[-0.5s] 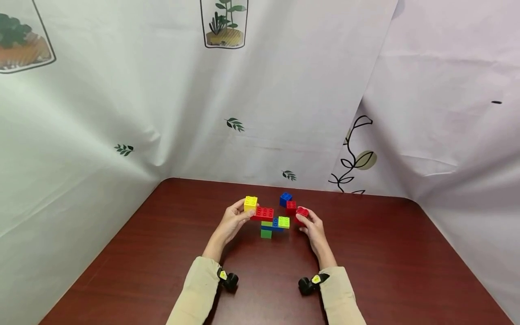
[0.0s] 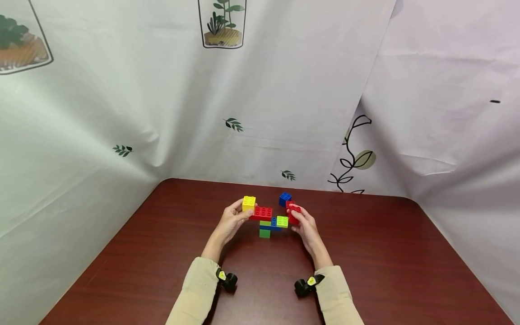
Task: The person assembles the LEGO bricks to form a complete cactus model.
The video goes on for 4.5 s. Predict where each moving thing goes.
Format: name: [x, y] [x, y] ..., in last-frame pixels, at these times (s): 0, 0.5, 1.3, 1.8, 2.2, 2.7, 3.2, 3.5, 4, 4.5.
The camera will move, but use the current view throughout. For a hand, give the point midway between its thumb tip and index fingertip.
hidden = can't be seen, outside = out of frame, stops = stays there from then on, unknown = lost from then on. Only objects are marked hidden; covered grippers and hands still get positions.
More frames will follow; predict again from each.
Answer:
right hand: [289, 210] [289, 208] [285, 209] [283, 210] [279, 212] stops

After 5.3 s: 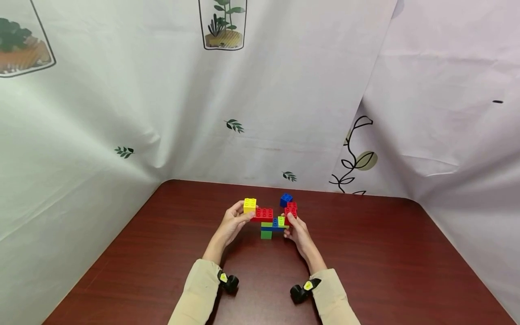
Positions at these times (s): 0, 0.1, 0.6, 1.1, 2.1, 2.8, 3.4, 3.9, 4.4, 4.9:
right hand: [282, 216] [283, 216] [290, 214] [295, 214] [292, 208] [292, 211] [297, 213] [298, 212] [300, 206] [297, 198]

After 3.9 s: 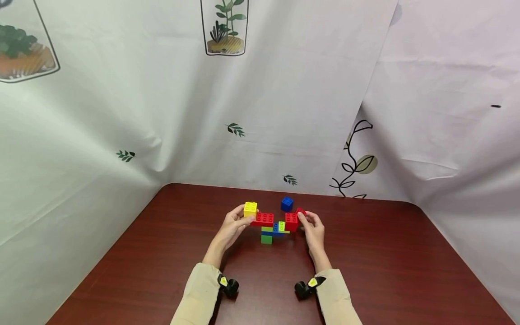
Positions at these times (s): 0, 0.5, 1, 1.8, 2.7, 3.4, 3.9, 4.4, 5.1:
red square LEGO brick: [300, 215] [299, 210] [297, 202] [277, 207] [273, 211] stops
right hand: [299, 215] [301, 209] [298, 201] [275, 207] [270, 211] [268, 212] [269, 214] [268, 213] [293, 200]

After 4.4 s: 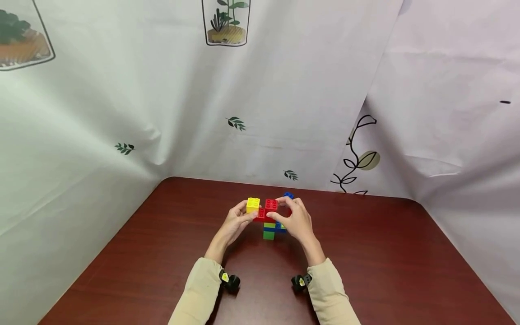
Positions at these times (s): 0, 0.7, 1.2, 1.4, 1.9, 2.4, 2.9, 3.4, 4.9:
blue square LEGO brick: [289, 196] [289, 196] [289, 196] [289, 196] [287, 198] [287, 198] [291, 192] [289, 186] [271, 199]
right hand: [269, 209] [294, 197] [294, 187] [293, 190] [287, 196] [285, 199] [292, 193] [287, 185] [266, 197]

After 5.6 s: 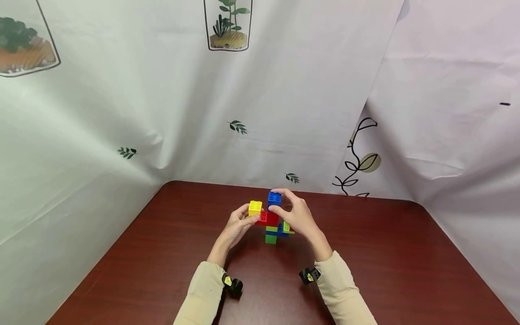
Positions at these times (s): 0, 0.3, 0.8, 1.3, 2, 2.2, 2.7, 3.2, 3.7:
red square LEGO brick: hidden hidden hidden hidden [298, 226] [300, 223] [304, 224] [303, 216] [303, 213]
red square LEGO brick: [273, 216] [272, 216] [272, 217] [273, 217] [277, 212] [278, 208] [282, 208] [279, 205] [278, 203]
blue square LEGO brick: [275, 200] [274, 201] [274, 202] [274, 202] [281, 196] [282, 191] [285, 194] [279, 190] [278, 188]
right hand: [267, 201] [267, 201] [268, 203] [268, 205] [273, 196] [276, 192] [282, 193] [293, 207] [294, 220]

